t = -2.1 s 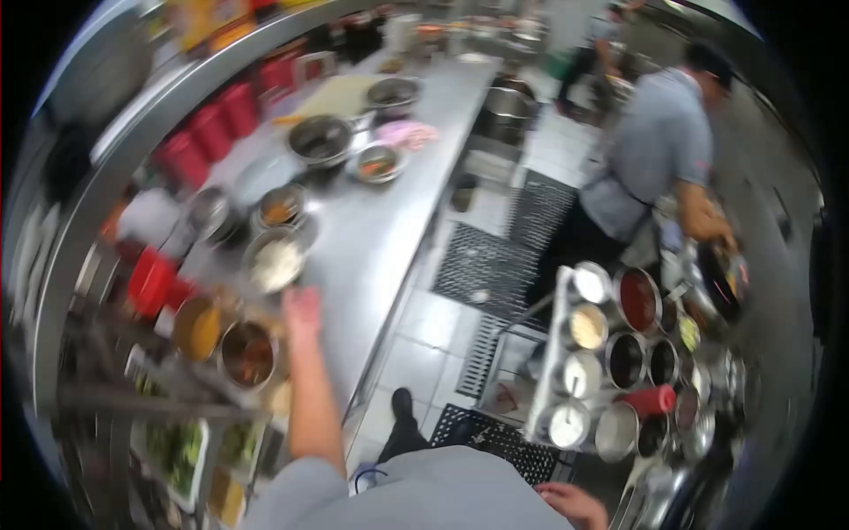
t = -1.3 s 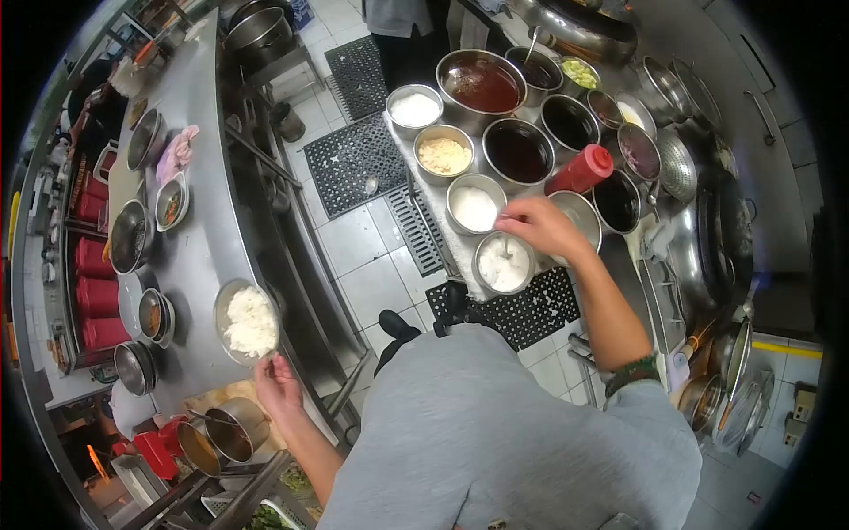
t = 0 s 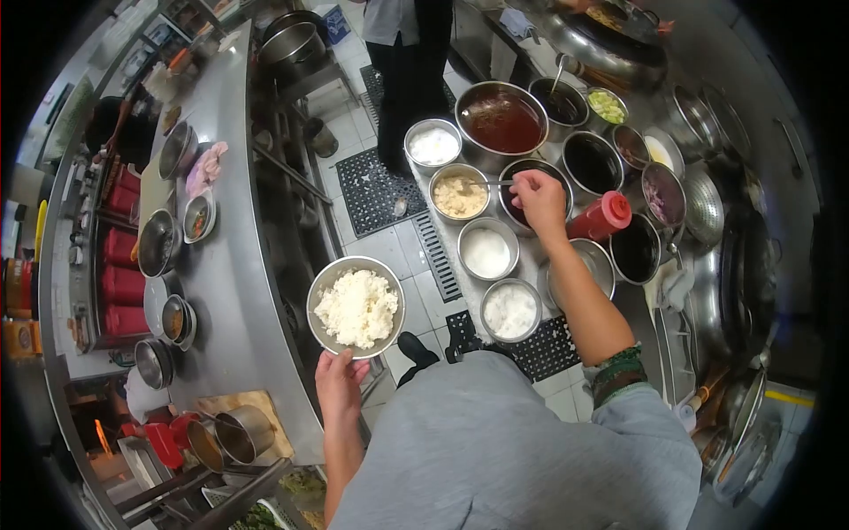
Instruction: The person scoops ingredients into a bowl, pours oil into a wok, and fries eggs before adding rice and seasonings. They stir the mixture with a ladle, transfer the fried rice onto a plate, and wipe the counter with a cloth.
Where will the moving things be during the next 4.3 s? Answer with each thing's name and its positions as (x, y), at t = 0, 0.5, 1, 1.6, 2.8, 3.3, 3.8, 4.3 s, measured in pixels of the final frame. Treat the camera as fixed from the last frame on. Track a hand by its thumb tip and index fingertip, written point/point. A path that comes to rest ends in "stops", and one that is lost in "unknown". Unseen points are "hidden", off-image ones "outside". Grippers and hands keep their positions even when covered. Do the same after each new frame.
steel bowl of white rice: (356, 307) (401, 266) (404, 285) (425, 312) (718, 227) (698, 204) stops
small metal spoon: (488, 183) (492, 212) (503, 253) (499, 251) (507, 260) stops
long steel ladle with wooden handle: hidden hidden hidden hidden (750, 411) (750, 411) (751, 410) (802, 323)
left hand: (346, 349)/(345, 348) (383, 304)/(382, 306) (386, 322)/(383, 328) (407, 354)/(406, 356) (712, 242)/(711, 237) (734, 252)/(727, 255) (629, 372)/(629, 361) (623, 367)/(626, 352)
right hand: (519, 179)/(514, 179) (535, 213)/(533, 212) (538, 250)/(535, 252) (532, 252)/(532, 245) (706, 401)/(719, 401) (736, 419)/(738, 417) (734, 462)/(738, 457) (790, 371)/(796, 360)

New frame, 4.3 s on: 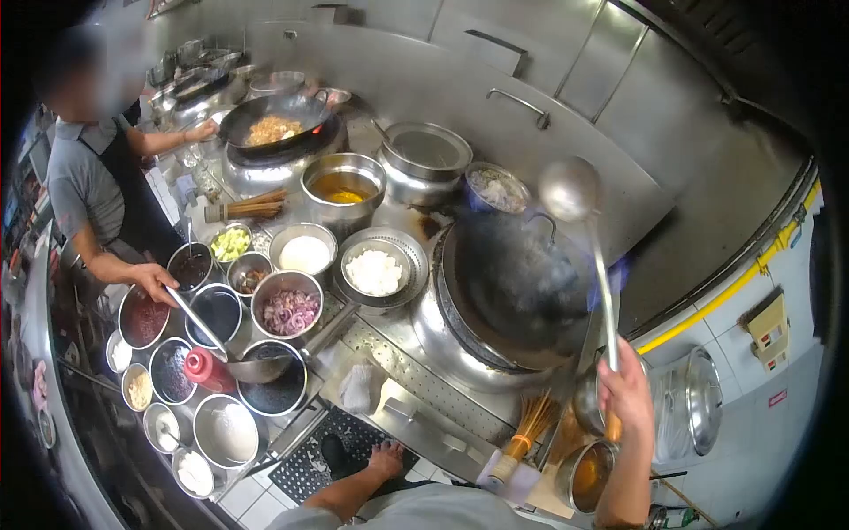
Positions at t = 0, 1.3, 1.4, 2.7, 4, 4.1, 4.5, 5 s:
long steel ladle with wooden handle: (601, 278) (471, 237) (524, 272) (472, 218) (555, 340) (557, 336) (563, 288) (426, 266)
left hand: (401, 462)/(402, 446) (409, 469)/(405, 442) (455, 442)/(454, 413) (425, 448)/(423, 417) (380, 528)/(371, 510) outside/(362, 523) outside outside
right hand: (602, 365)/(611, 336) (519, 291)/(514, 281) (566, 327)/(557, 310) (502, 270)/(495, 249) (567, 397)/(569, 377) (568, 394)/(569, 374) (577, 351)/(577, 332) (388, 237)/(391, 220)

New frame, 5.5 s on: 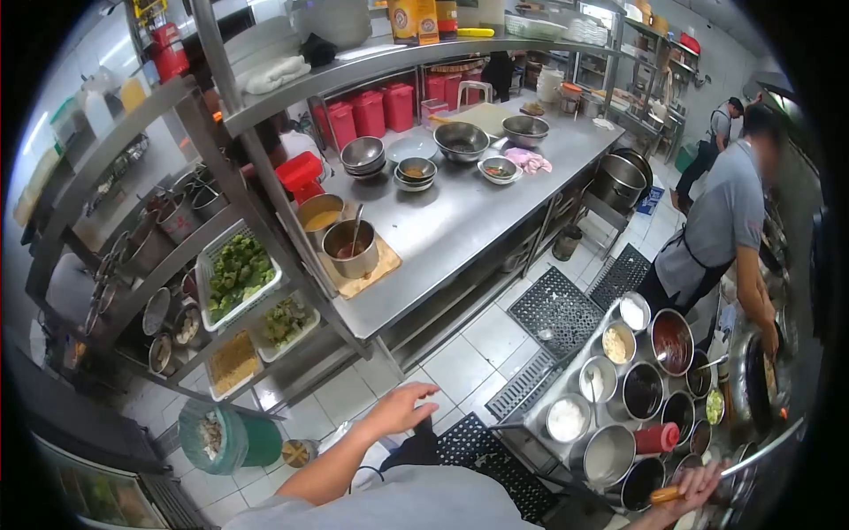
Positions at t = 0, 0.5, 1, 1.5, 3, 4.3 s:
long steel ladle with wooden handle: (749, 461) (618, 305) (586, 207) (517, 156) (348, 177) (354, 166)
steel bowl of orange minced food: (415, 170) (415, 170) (420, 163) (418, 180) (362, 250) (346, 267)
steel bowl of chopped greens: (415, 184) (415, 184) (423, 179) (427, 191) (382, 178) (382, 178)
left hand: (436, 408)/(436, 391) (441, 248)/(436, 236) (414, 189)/(410, 181) (428, 207)/(428, 207) (345, 268)/(341, 273) (333, 295)/(330, 301)
right hand: (717, 472)/(721, 458) (584, 347)/(587, 334) (569, 239)/(570, 238) (527, 190)/(528, 191) (377, 180)/(369, 176) (376, 158)/(377, 160)

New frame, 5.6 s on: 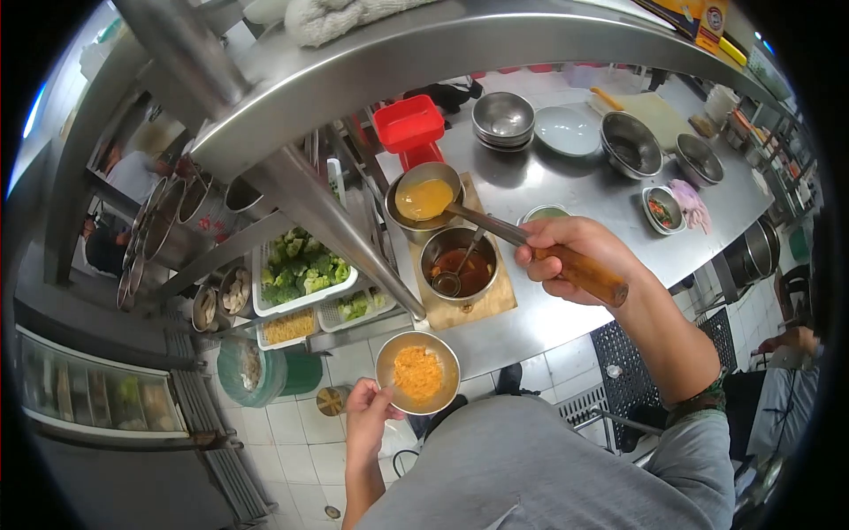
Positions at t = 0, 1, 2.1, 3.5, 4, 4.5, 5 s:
long steel ladle with wooden handle: (494, 227) (393, 278) outside hidden hidden hidden hidden
steel bowl of orange minced food: (418, 372) (456, 344) (625, 336) outside outside outside hidden
left hand: (388, 389)/(382, 393) (427, 358)/(419, 361) (595, 340)/(586, 345) outside outside outside unknown
right hand: (535, 237)/(534, 244) (447, 275)/(442, 285) outside unknown

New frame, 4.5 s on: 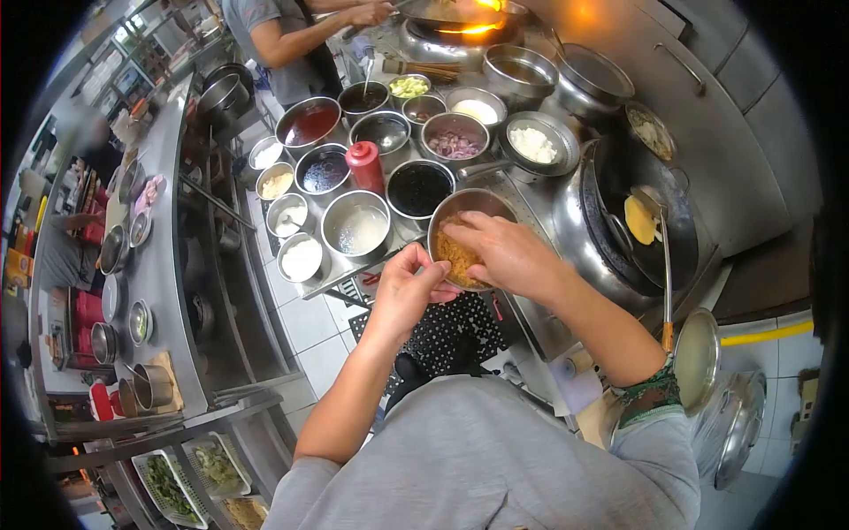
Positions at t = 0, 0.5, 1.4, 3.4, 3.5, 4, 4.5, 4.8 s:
steel bowl of orange minced food: (472, 238) (571, 174) (547, 179) hidden hidden hidden hidden hidden
left hand: (447, 261)/(434, 268) (551, 190)/(540, 191) (525, 194)/(516, 198) unknown
right hand: (472, 263)/(453, 228) (569, 185)/(563, 170) (638, 176)/(632, 165) unknown

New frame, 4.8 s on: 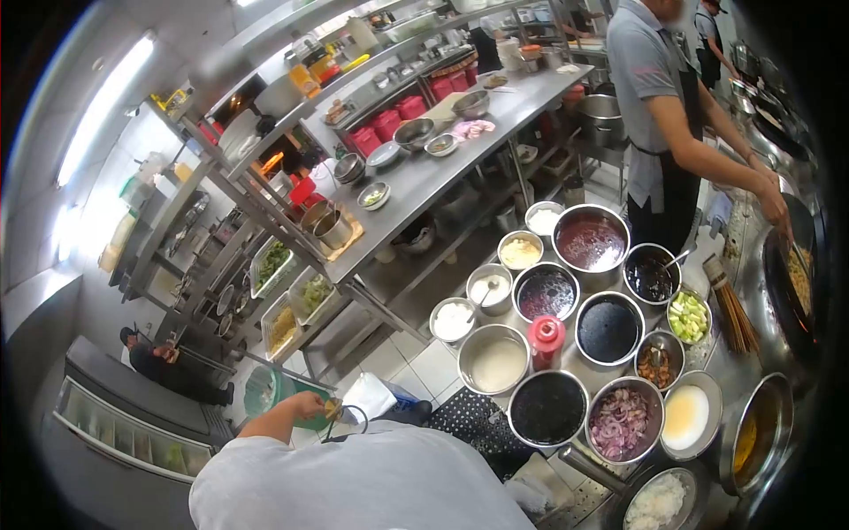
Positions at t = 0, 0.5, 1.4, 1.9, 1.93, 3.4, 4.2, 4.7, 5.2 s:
folded white cloth: hidden (237, 148) (236, 148) (237, 158) (238, 167) hidden hidden hidden hidden
left hand: (327, 414)/(323, 411) (348, 340)/(348, 333) (252, 138)/(247, 140) (247, 167)/(248, 160) (249, 176)/(251, 169) (234, 127)/(231, 119) (462, 502)/(462, 503) (489, 524)/outside (489, 520)/(479, 528)

